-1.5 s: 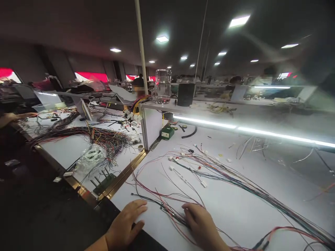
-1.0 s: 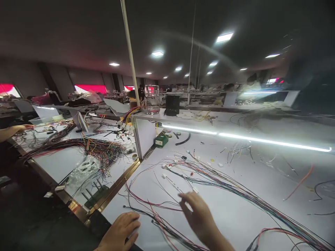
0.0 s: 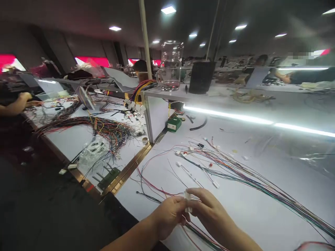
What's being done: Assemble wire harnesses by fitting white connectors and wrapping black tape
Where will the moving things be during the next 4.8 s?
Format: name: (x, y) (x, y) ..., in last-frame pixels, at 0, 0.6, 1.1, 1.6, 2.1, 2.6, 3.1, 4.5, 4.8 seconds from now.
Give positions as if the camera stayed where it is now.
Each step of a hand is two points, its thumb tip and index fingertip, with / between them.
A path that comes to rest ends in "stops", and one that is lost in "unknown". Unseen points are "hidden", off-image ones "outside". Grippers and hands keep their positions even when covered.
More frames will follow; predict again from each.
white sleeve tube: (188, 202) (191, 177) (197, 176) (197, 176) (197, 176) (198, 176) (199, 180) (204, 183) (201, 184)
red and black wire harness with white connector: (188, 223) (195, 205) (198, 205) (197, 206) (198, 207) (198, 209) (199, 209) (205, 213) (203, 214)
left hand: (189, 199)/(193, 209) (197, 178)/(188, 170) (199, 176)/(192, 169) (198, 174)/(194, 172) (198, 175)/(194, 173) (202, 179)/(195, 171) (196, 174)/(196, 174) (203, 185)/(202, 176) (202, 183)/(200, 181)
right hand: (194, 206)/(186, 203) (206, 183)/(204, 184) (204, 184)/(202, 188) (203, 184)/(202, 188) (204, 184)/(204, 189) (203, 184)/(203, 189) (205, 185)/(206, 191) (207, 184)/(206, 191) (205, 187)/(203, 196)

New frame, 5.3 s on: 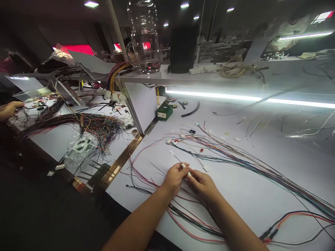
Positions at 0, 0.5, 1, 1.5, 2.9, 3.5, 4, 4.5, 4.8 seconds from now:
white sleeve tube: (186, 170) (185, 171) (180, 172) (180, 172) (183, 191) (187, 198) (181, 193) hidden hidden
red and black wire harness with white connector: (189, 202) (188, 208) (199, 218) (199, 217) (185, 211) (178, 210) (181, 211) (179, 212) (178, 210)
left hand: (189, 168)/(189, 165) (180, 180)/(181, 172) (175, 231)/(185, 227) (189, 226)/(196, 225) (167, 171)/(169, 166) (166, 171)/(165, 166) (163, 175)/(163, 173) (167, 178)/(169, 179) (169, 182)/(170, 182)
right hand: (188, 177)/(189, 182) (187, 176)/(184, 172) (231, 229)/(230, 232) (204, 240)/(192, 225) (183, 179)/(182, 184) (179, 196)/(176, 200) (181, 186)/(180, 191) (179, 186)/(178, 193) (182, 191)/(183, 196)

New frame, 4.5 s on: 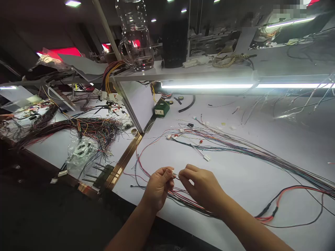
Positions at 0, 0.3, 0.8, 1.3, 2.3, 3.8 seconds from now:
white sleeve tube: hidden hidden hidden hidden (182, 183) (194, 188)
red and black wire harness with white connector: (186, 199) (185, 198) (183, 197) (183, 198) (183, 200) (201, 213)
left hand: (171, 169)/(173, 170) (174, 173)/(174, 173) (174, 178)/(174, 179) (170, 177)/(170, 175) (164, 168)/(167, 166) (200, 181)/(204, 188)
right hand: (184, 176)/(183, 182) (187, 180)/(188, 185) (178, 181)/(179, 189) (175, 180)/(172, 187) (197, 196)/(187, 186) (196, 174)/(189, 169)

